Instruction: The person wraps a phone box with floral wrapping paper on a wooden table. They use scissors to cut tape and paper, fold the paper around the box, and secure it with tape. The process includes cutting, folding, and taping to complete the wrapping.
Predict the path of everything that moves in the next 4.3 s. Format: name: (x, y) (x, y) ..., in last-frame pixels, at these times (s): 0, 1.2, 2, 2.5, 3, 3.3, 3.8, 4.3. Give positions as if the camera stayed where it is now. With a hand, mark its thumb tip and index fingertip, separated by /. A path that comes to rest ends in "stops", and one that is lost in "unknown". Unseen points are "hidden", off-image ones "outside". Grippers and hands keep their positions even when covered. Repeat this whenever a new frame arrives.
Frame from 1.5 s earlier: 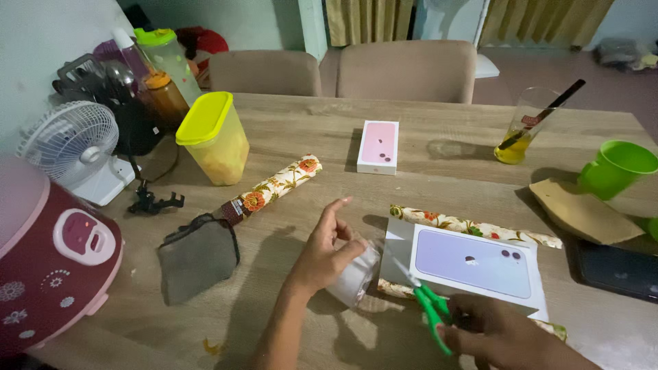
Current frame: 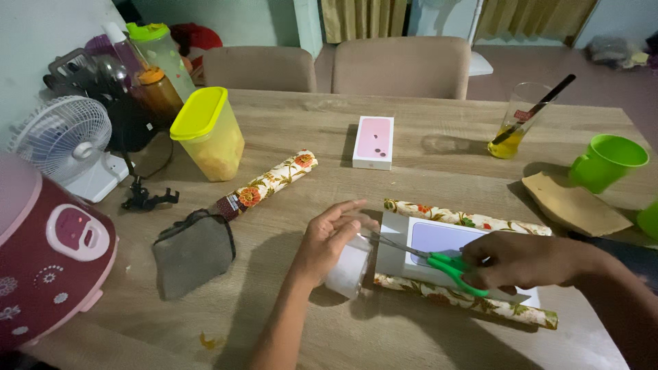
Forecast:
green-handled scissors: (437, 260) (421, 253) (428, 252) (425, 253) (425, 253) (425, 252) (428, 255) (432, 269)
roll of clear tape: (349, 267) (348, 274) (349, 274) (350, 273) (350, 274) (351, 274) (352, 275) (352, 280)
left hand: (357, 225)/(366, 205) (357, 223)/(370, 200) (357, 222)/(370, 202) (357, 221)/(370, 200) (359, 222)/(371, 202) (359, 221)/(372, 201) (363, 223)/(375, 205) (371, 229)/(386, 211)
right hand: (469, 283)/(483, 287) (453, 262)/(464, 273) (464, 266)/(460, 273) (453, 265)/(458, 269) (455, 265)/(454, 264) (457, 264)/(466, 276) (461, 275)/(475, 275) (464, 295)/(473, 295)

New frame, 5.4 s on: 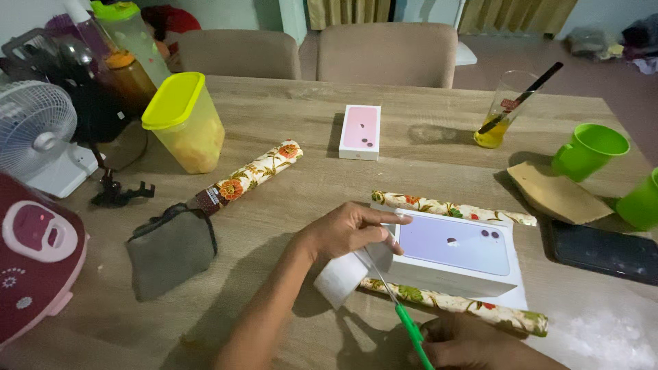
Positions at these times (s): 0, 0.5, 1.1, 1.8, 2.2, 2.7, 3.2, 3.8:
green-handled scissors: (405, 319) (424, 317) (428, 295) (427, 287) (427, 288) (426, 284) (422, 278) (425, 278)
roll of clear tape: (341, 279) (344, 283) (345, 287) (345, 288) (345, 290) (346, 292) stops
right hand: (414, 356)/(421, 361) (435, 358)/(450, 366) (447, 317)/(454, 317) (453, 306)/(458, 313) (451, 307)/(455, 305) (448, 304)/(455, 308) (446, 301)/(447, 306) (450, 293)/(453, 299)

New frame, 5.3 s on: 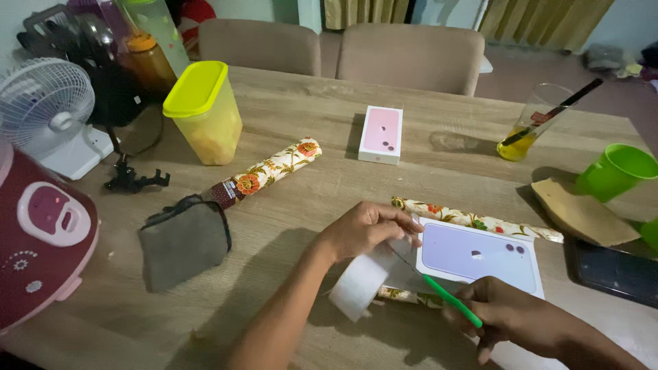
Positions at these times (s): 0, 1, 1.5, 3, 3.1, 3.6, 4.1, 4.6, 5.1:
green-handled scissors: (434, 285) (432, 292) (426, 296) (432, 301) (432, 302) (432, 298) (432, 292) stops
left hand: (398, 234)/(417, 231) (381, 246)/(357, 210) (374, 246)/(356, 210) (372, 223)/(396, 244) (371, 223)/(396, 248) (371, 223)/(400, 248) (340, 202)/(398, 237) (339, 201)/(398, 239) (335, 199)/(396, 241)
right hand: (457, 308)/(456, 317) (450, 310)/(447, 332) (448, 309)/(448, 322) (454, 331)/(452, 332) (454, 329)/(453, 329) (451, 325)/(458, 332) (458, 313)/(456, 324) (458, 312)/(459, 314) (459, 313)/(458, 315)

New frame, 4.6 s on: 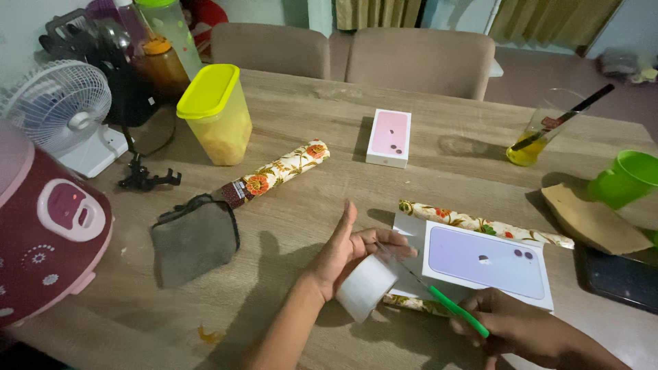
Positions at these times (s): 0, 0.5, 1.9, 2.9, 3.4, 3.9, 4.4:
green-handled scissors: (439, 295) (438, 294) (433, 291) (422, 291) (419, 293) (429, 295) (425, 298)
left hand: (345, 203)/(403, 240) (341, 200)/(400, 243) (345, 201)/(397, 250) (340, 200)/(399, 255) (341, 199)/(400, 256) (338, 196)/(388, 260) (339, 200)/(397, 257)
right hand: (463, 315)/(464, 317) (463, 316)/(463, 318) (456, 309)/(458, 319) (446, 300)/(442, 325) (440, 308)/(446, 330) (452, 309)/(454, 330) (446, 311)/(459, 336)

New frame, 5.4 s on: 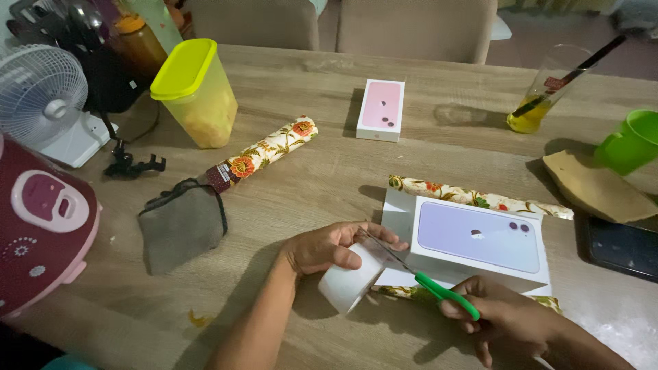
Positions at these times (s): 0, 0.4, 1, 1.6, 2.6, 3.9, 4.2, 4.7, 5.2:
green-handled scissors: (428, 285) (426, 285) (421, 283) (418, 281) (411, 278) (408, 275) (403, 264) (428, 307) (441, 304)
roll of clear tape: (351, 280) (351, 281) (351, 283) (350, 284) (348, 284) (350, 286) (347, 286) (334, 257) (344, 263)
left hand: (355, 263)/(392, 239) (359, 267)/(395, 241) (356, 266)/(397, 246) (356, 268)/(397, 248) (354, 266)/(396, 247) (354, 271)/(395, 253) (348, 267)/(391, 252) (322, 228)/(341, 179) (380, 241)/(358, 171)
right hand: (446, 302)/(467, 321) (442, 301)/(460, 320) (436, 293)/(444, 305) (435, 294)/(443, 303) (430, 294)/(436, 308) (424, 294)/(431, 317) (416, 282)/(419, 297) (458, 342)/(449, 321) (476, 346)/(491, 321)

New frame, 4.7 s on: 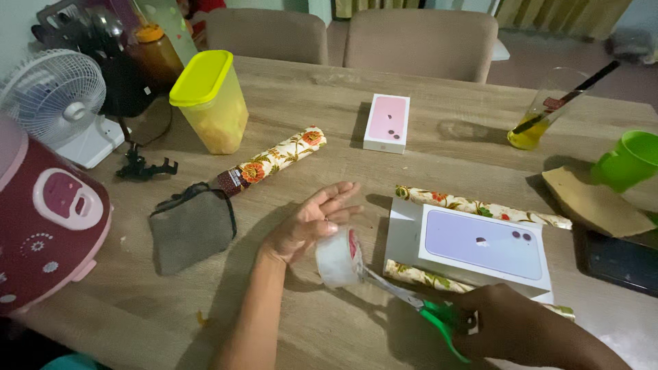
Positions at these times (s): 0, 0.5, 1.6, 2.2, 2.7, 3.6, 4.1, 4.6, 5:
green-handled scissors: (430, 309) (442, 308) (465, 325) stops
small piece of clear tape: hidden (381, 191) (468, 240) (484, 262) (545, 257) (603, 292) hidden hidden hidden
left hand: (330, 229)/(348, 184) (387, 242)/(365, 176) (478, 297)/(472, 237) (486, 322)/(483, 267) (496, 322)/(496, 266) (534, 322)/(537, 274) (518, 296)/(524, 257) (488, 269)/(511, 268) (478, 256)/(507, 237)
right hand: (458, 344)/(449, 324) (475, 349)/(490, 325) (472, 281)/(482, 281) (493, 275)/(481, 253) (526, 268)/(520, 264) (592, 295)/(612, 294) (540, 268)/(571, 253) (525, 289)/(531, 277) (545, 269)/(562, 263)

